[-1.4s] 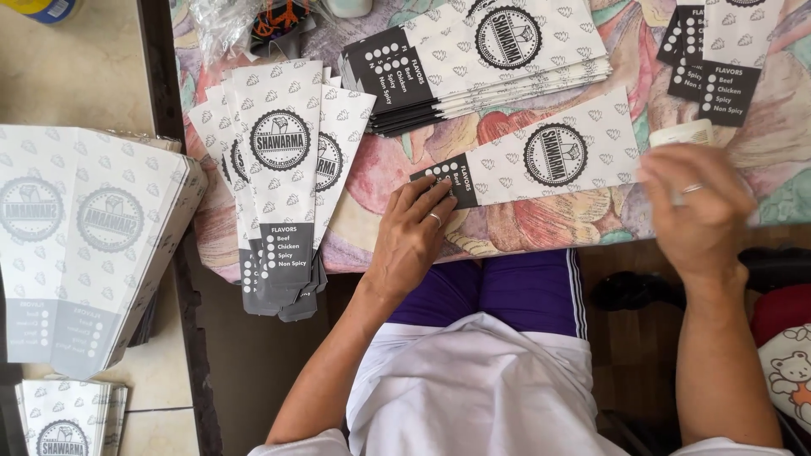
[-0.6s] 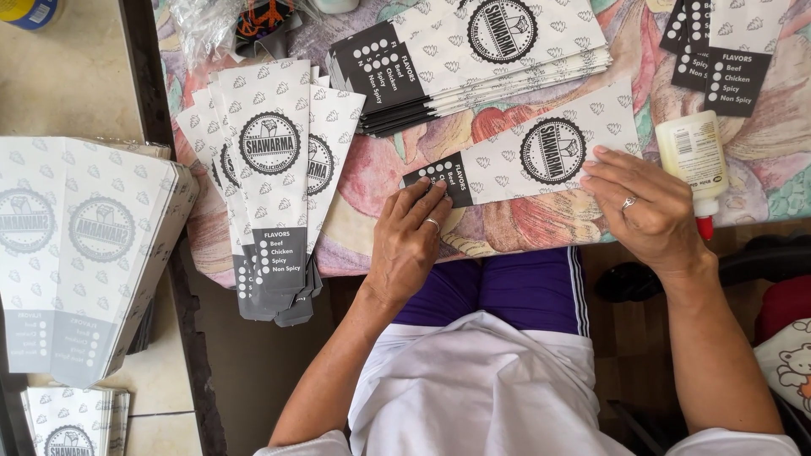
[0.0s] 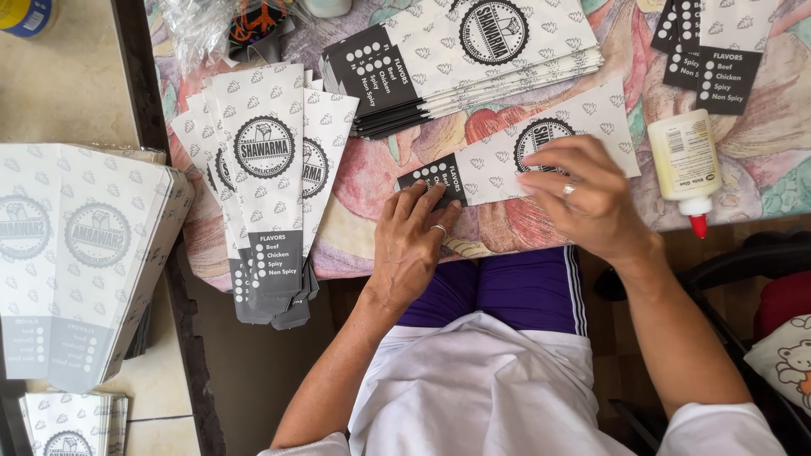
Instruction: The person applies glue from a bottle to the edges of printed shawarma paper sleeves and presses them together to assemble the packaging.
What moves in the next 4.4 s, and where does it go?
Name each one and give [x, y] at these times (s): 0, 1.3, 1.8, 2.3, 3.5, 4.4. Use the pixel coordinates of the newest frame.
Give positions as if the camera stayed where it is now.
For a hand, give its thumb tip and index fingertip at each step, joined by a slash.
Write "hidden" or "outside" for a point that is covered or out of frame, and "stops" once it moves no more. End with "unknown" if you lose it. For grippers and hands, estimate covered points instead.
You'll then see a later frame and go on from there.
glue bottle with red tip: [684, 161] [684, 161] [684, 161] [684, 161] [684, 161] [752, 174]
printed shawarma paper sleeve: [522, 155] [522, 155] [521, 157] [521, 156] [248, 183] [246, 182]
printed shawarma paper sleeve: [471, 39] [471, 39] [471, 39] [471, 39] [499, 143] [505, 156]
left hand: [444, 210]/[456, 205] [401, 231]/[405, 201] [455, 194]/[437, 156] [507, 232]/[496, 185] [266, 213]/[247, 198] [444, 196]/[434, 197]
right hand: [529, 178]/[521, 178] [533, 151]/[591, 86] [531, 156]/[593, 84] [540, 174]/[590, 91] [538, 166]/[530, 162] [778, 172]/[809, 121]

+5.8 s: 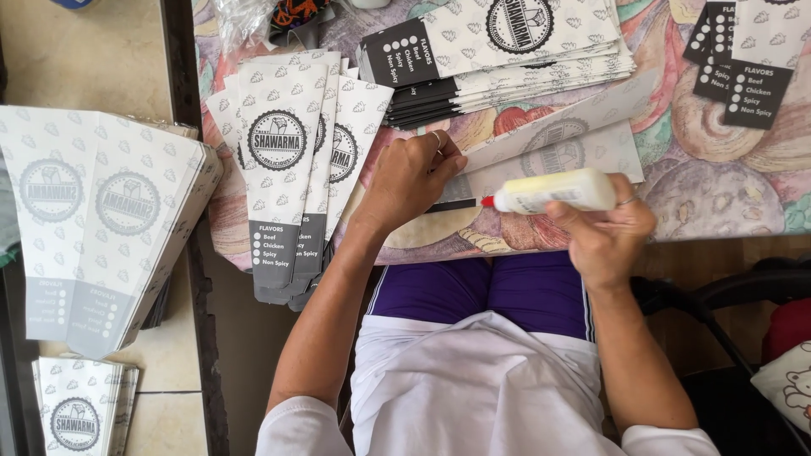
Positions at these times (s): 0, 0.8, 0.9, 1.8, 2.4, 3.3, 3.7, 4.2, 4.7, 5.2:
glue bottle with red tip: [555, 193] [699, 173] [700, 174] stops
printed shawarma paper sleeve: [532, 149] [527, 159] [528, 159] [531, 159] [530, 160] [529, 163] [530, 162] [528, 162] [530, 162] [437, 181]
left hand: [459, 164]/[451, 167] [467, 209]/[468, 195] [463, 206]/[465, 196] [448, 211]/[459, 199] [457, 216]/[479, 201] [482, 183]/[490, 146] [499, 183]/[498, 134] [408, 209]/[390, 175] [509, 240]/[481, 184] [364, 226]/[356, 201]
right hand: [549, 205]/[580, 186] [709, 151]/[730, 136] [708, 156]/[730, 133] [589, 183]/[585, 187] [572, 199]/[568, 188] [521, 197]/[538, 135] [540, 168]/[603, 94] [536, 182]/[606, 93] [624, 161]/[635, 87] [543, 82]/[530, 19]

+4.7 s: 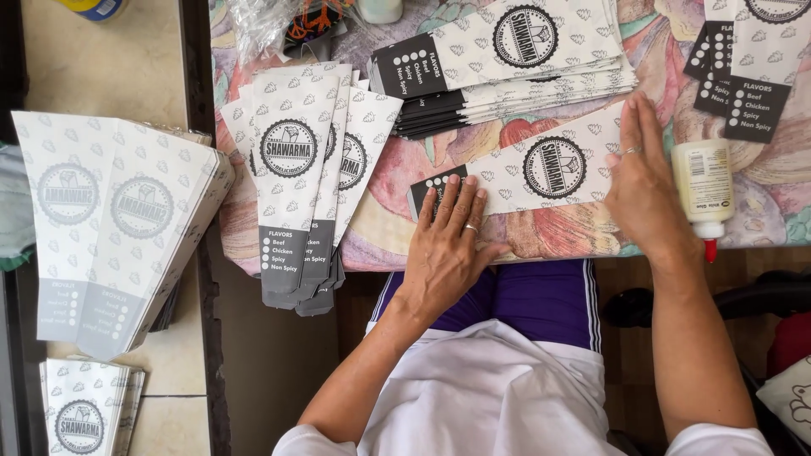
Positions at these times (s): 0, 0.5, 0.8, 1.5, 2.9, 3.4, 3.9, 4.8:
glue bottle with red tip: [703, 187] [703, 187] [703, 187] [734, 194] [743, 185] [637, 189] [485, 202] [704, 178]
printed shawarma paper sleeve: [532, 171] [442, 188] [284, 162] stops
printed shawarma paper sleeve: [502, 43] [502, 43] [526, 130] [534, 168] [539, 159] [540, 156] [532, 154] [533, 166]
left hand: [511, 247]/[484, 191] [370, 231]/[362, 206] [269, 215]/[250, 196] [484, 213]/[482, 192] [469, 167]/[456, 171] [466, 162]/[454, 170] [466, 156]/[459, 163] [467, 210]/[479, 204]
right hand: [624, 171]/[633, 99] [544, 94]/[532, 34] [589, 148]/[560, 148] [728, 187]/[757, 172] [740, 184]/[786, 176] [639, 195]/[675, 186] [494, 211]/[512, 191] [590, 190]/[591, 195]

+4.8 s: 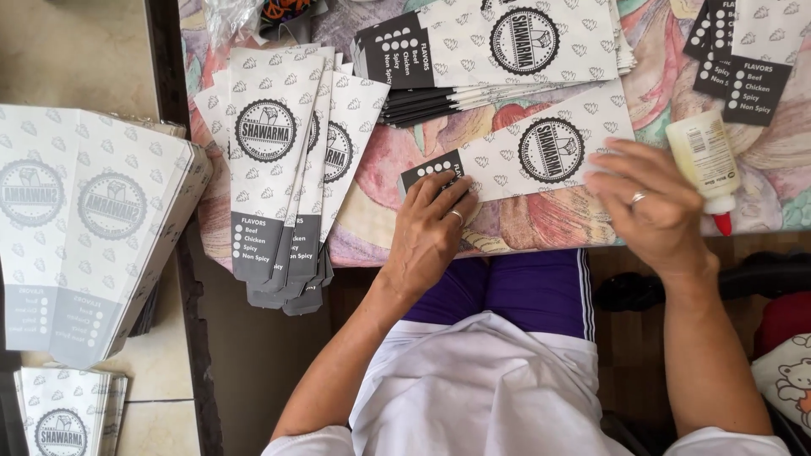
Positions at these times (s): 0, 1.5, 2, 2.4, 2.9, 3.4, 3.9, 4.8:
glue bottle with red tip: [705, 160] [705, 160] [705, 160] [705, 160] [705, 160] [698, 159] outside [715, 202]
printed shawarma paper sleeve: [528, 155] [519, 231] [268, 177] [258, 181] [245, 165] stops
printed shawarma paper sleeve: [501, 44] [501, 44] [522, 125] [556, 146] [538, 167] [534, 171] [536, 161] [538, 157]
fanned bunch of shawarma sleeves: [288, 175] [288, 175] [288, 175] [295, 184] [264, 172] stops
left hand: [460, 202]/[473, 196] [464, 260]/[500, 234] [243, 225]/[216, 204] [405, 180]/[401, 157] [322, 109]/[313, 81] [472, 205]/[482, 192] [480, 187]/[463, 203] [469, 161]/[459, 164]
right hand: [587, 179]/[588, 184] [546, 92]/[548, 52] [549, 157]/[532, 150] [595, 176]/[573, 161] [584, 195]/[557, 179] [690, 181]/[758, 142] outside [708, 204]/[738, 193]

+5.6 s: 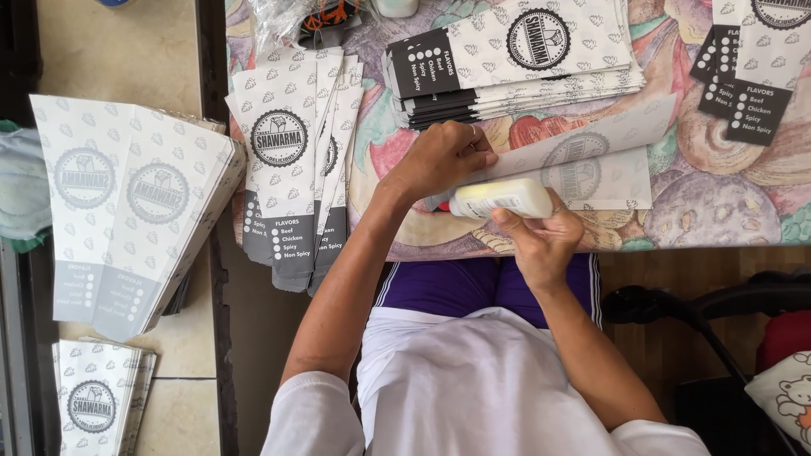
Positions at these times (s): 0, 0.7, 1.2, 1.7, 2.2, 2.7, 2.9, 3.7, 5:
glue bottle with red tip: [497, 200] [544, 240] [617, 245] [736, 223] [731, 208] [731, 208] [731, 208] [731, 208] [763, 211]
printed shawarma paper sleeve: [547, 161] [547, 174] [547, 174] [540, 202] [365, 151] [300, 147] stops
printed shawarma paper sleeve: [516, 44] [516, 44] [516, 44] [516, 44] [516, 44] [525, 137] [529, 169] stops
left hand: [493, 159]/[485, 159] [491, 229]/[503, 208] [496, 227]/[505, 206] [490, 253]/[495, 235] [317, 217]/[304, 207] [357, 196]/[348, 180] [509, 233]/[499, 197] [538, 348]/[557, 312] [482, 186]/[477, 187]
right hand: [494, 213]/[512, 191] [559, 231]/[539, 197] [644, 245]/[619, 201] [746, 206]/[731, 203] [622, 102]/[623, 80] [561, 166]/[546, 164] [551, 215]/[547, 203] [522, 286]/[521, 259] [737, 212]/[774, 200]

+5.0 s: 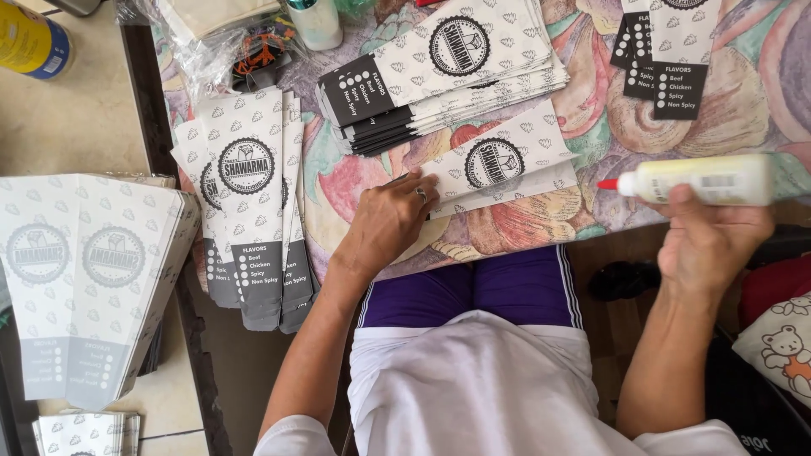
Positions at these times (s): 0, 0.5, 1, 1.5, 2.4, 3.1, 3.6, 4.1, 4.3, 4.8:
glue bottle with red tip: [694, 181] [636, 177] [647, 172] [503, 198] [658, 168] stops
left hand: [434, 195]/[430, 197] [424, 178]/[414, 179] [422, 177]/[417, 179] [420, 176]/[417, 176] [442, 211]/[437, 211] [444, 213]/[441, 214] [442, 214]/[442, 214] [449, 224]/[455, 213] [453, 227]/[459, 212] [390, 244]/[381, 213]
right hand: [675, 185]/[707, 168] [619, 179]/[653, 167] [631, 173]/[663, 165] [489, 208]/[515, 180] [662, 161]/[682, 155] [554, 181]/[550, 179] [551, 181]/[549, 182] [547, 181]/[544, 179] [468, 198]/[460, 172] [530, 187]/[538, 124]

